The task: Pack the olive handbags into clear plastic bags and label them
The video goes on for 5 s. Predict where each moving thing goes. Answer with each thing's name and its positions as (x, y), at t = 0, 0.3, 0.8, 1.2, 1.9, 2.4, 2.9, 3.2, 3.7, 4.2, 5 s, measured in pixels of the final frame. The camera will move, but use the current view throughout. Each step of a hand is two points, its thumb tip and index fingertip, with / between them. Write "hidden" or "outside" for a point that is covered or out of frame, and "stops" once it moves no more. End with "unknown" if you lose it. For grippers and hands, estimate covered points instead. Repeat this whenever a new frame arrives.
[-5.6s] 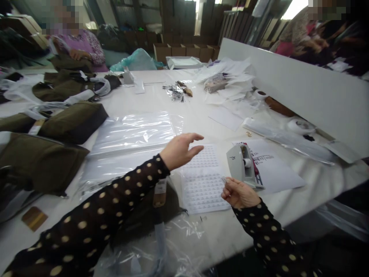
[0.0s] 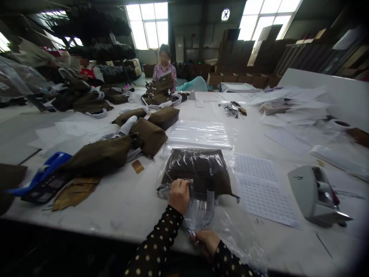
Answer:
olive handbag in clear plastic bag: (197, 178) (198, 176) (195, 173) (195, 174) (197, 174) (195, 176) (196, 180) (195, 192) (195, 189) (194, 189) (190, 181)
left hand: (187, 185)/(189, 183) (195, 191)/(197, 180) (195, 185)/(190, 175) (194, 186)/(190, 176) (190, 189)/(180, 178) (194, 203)/(196, 194) (202, 244)/(205, 244) (163, 240)/(169, 243) (188, 189)/(189, 190) (196, 213)/(188, 195) (192, 206)/(186, 189)
right hand: (195, 227)/(194, 245) (196, 246)/(191, 244) (355, 202)/(362, 203) (349, 221)/(352, 230) (188, 188)/(192, 182) (247, 191)/(235, 198) (241, 200)/(236, 198) (221, 209)/(220, 207) (219, 212)/(220, 207) (216, 206)/(222, 208) (340, 201)/(354, 200)

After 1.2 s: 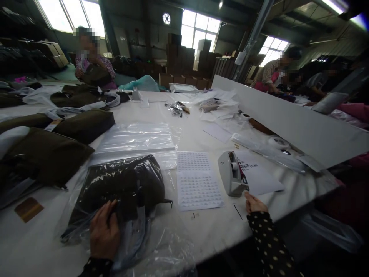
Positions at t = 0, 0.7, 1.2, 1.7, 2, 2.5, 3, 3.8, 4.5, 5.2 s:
olive handbag in clear plastic bag: (118, 196) (118, 198) (114, 202) (114, 207) (113, 225) (113, 220) (114, 219) (111, 209) (117, 212) (110, 222)
left hand: (114, 215)/(112, 202) (113, 220)/(90, 213) (110, 241)/(115, 225) outside outside (98, 227)/(103, 225) (115, 253)/(101, 233) (114, 243)/(102, 224) (114, 244)/(93, 230) (112, 249)/(97, 231)
right hand: (246, 191)/(249, 196) (102, 222)/(110, 211) (175, 197)/(163, 210) (166, 212)/(162, 211) (146, 232)/(149, 227) (143, 237)/(149, 227) (140, 231)/(151, 227) (240, 177)/(248, 173) (181, 204)/(189, 204) (111, 196)/(113, 181)

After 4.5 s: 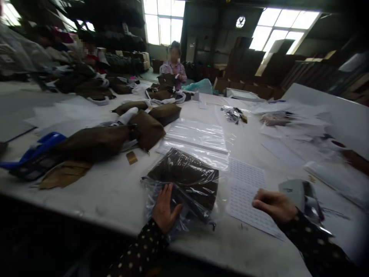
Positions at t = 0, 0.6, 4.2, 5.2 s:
olive handbag with wrapped handles: (95, 144) (95, 144) (182, 221) (187, 240)
right hand: (250, 204)/(255, 208) (184, 169)/(186, 159) (216, 195)/(215, 184) outside/(221, 250)

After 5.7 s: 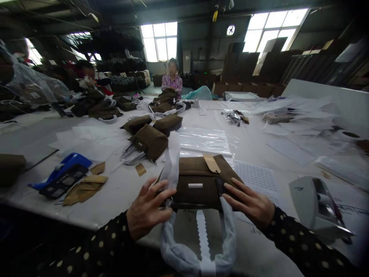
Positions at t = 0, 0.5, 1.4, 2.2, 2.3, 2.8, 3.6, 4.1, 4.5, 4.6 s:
olive handbag with wrapped handles: (199, 185) (196, 209) (196, 186) (198, 188) (199, 187) (194, 163) stops
left hand: (168, 208)/(170, 214) (176, 249)/(177, 251) (190, 187)/(192, 174) (196, 197)/(198, 180) (194, 197)/(196, 180) (187, 157)/(185, 155) (187, 153)/(181, 152) (186, 153)/(181, 150) (184, 149)/(182, 145) (185, 144)/(183, 141)
right hand: (236, 202)/(221, 199) (232, 239)/(219, 237) (218, 186)/(229, 174) (195, 198)/(196, 182) (197, 198)/(198, 181) (211, 161)/(210, 161) (213, 164)/(212, 159) (220, 154)/(217, 155) (221, 155)/(223, 158) (223, 154)/(224, 155)

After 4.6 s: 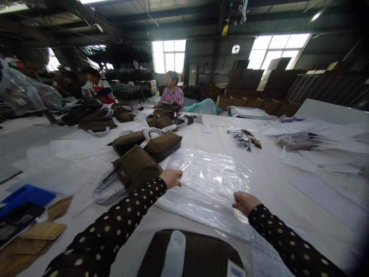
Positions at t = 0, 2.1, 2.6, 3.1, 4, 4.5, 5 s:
olive handbag with wrapped handles: (193, 255) hidden hidden hidden hidden outside (188, 262)
clear plastic bag: (206, 183) hidden hidden hidden outside outside outside

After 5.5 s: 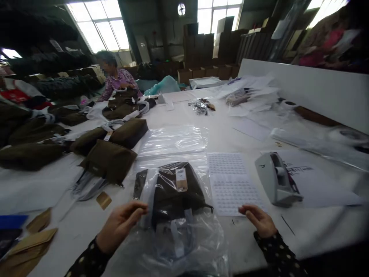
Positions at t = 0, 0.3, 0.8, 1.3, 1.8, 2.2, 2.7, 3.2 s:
olive handbag with wrapped handles: (172, 194) (172, 194) (172, 194) (172, 194) (172, 194) (172, 194) (172, 194) (166, 203)
clear plastic bag: (176, 215) (176, 215) (176, 215) (176, 215) (176, 215) (176, 215) (176, 215) (159, 214)
small white label sticker: hidden hidden hidden hidden (257, 181) (259, 182) (220, 171) hidden
left hand: (144, 211)/(148, 210) (226, 176)/(225, 174) (247, 182)/(241, 175) (244, 184)/(247, 177) (256, 183)/(257, 173) (252, 180)/(254, 171) (209, 201)/(215, 196) (155, 200)/(150, 187)
right hand: (246, 214)/(240, 210) (253, 211)/(253, 203) (262, 199)/(260, 195) (254, 184)/(253, 181) (259, 182)/(258, 185) (262, 184)/(260, 186) (220, 169)/(222, 174) (142, 174)/(146, 175)

